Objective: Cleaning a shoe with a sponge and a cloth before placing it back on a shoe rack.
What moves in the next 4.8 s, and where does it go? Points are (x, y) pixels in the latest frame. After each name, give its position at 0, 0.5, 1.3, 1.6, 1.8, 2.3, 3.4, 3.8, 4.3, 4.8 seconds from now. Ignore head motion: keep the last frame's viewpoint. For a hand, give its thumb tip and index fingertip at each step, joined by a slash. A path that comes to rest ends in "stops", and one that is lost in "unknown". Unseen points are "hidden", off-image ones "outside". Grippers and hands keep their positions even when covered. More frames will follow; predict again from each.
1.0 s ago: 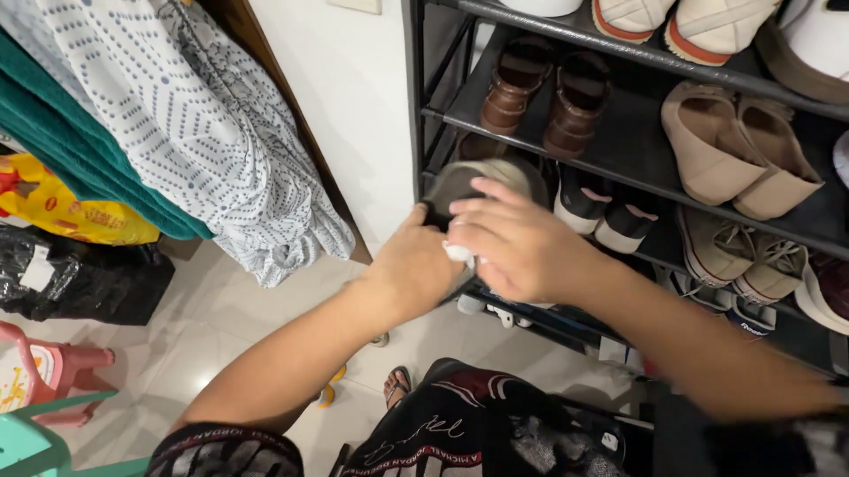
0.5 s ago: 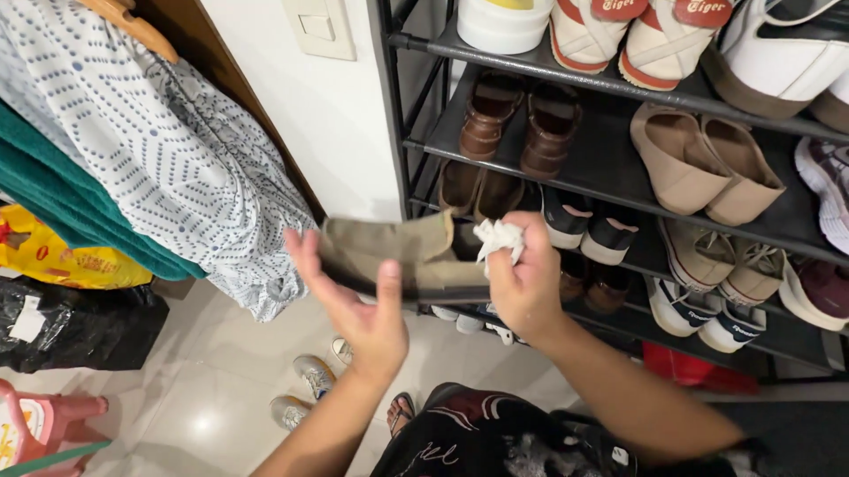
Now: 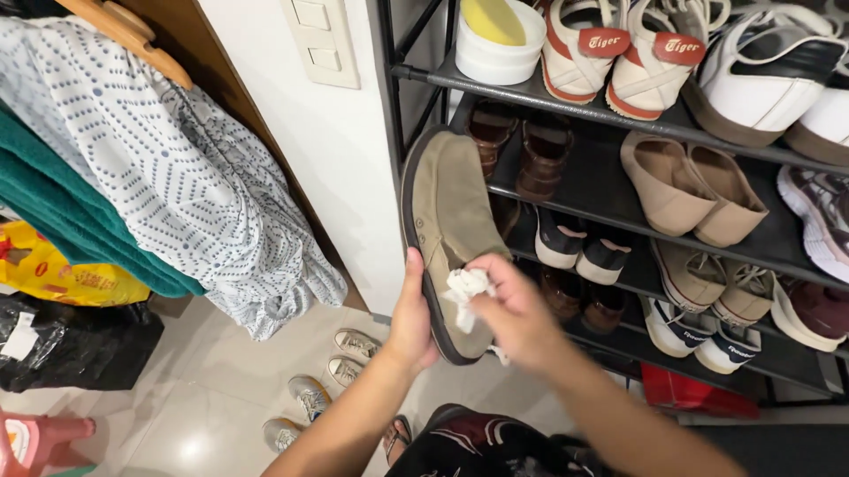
khaki slip-on shoe: (454, 238) (447, 210) (470, 223) (461, 229) (479, 223) (429, 207) (422, 204) (426, 204) (408, 190) (382, 195)
crumpled white cloth: (466, 291) (468, 286) (472, 278) hidden hidden hidden hidden hidden hidden (381, 233)
left hand: (407, 248)/(447, 236) (390, 218)/(455, 218) (413, 236)/(456, 231) (406, 233)/(455, 242) (430, 235)/(470, 235) (375, 218)/(425, 215) (363, 218)/(420, 222) (381, 221)/(423, 214) (356, 219)/(405, 214) (322, 214)/(380, 200)
right hand: (479, 288)/(473, 262) (466, 309)/(445, 287) (457, 279)/(470, 279) (462, 314)/(441, 293) (462, 269)/(459, 260) (412, 293)/(409, 261) (408, 301)/(389, 253) (412, 250)/(412, 247) (417, 267)/(417, 263) (397, 318)/(394, 251)

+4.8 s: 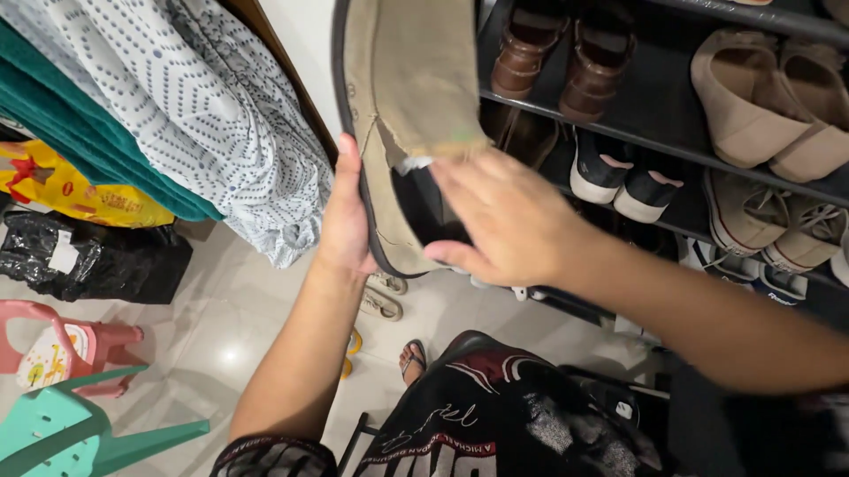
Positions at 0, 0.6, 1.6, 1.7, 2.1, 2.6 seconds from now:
khaki slip-on shoe: (414, 119) (432, 124) (467, 137) (458, 140) (452, 246) (490, 266)
crumpled white cloth: (414, 164) hidden (470, 270) (487, 277) (512, 317) hidden
left hand: (344, 140)/(411, 126) (360, 147)/(421, 136) (400, 138)/(452, 127) (399, 141)/(455, 134) (417, 229)/(461, 230) (447, 292)/(439, 292)
right hand: (432, 262)/(429, 186) (443, 269)/(445, 214) (493, 273)/(482, 266) (525, 298)/(500, 278) (489, 322)/(487, 277) (474, 319)/(487, 303)

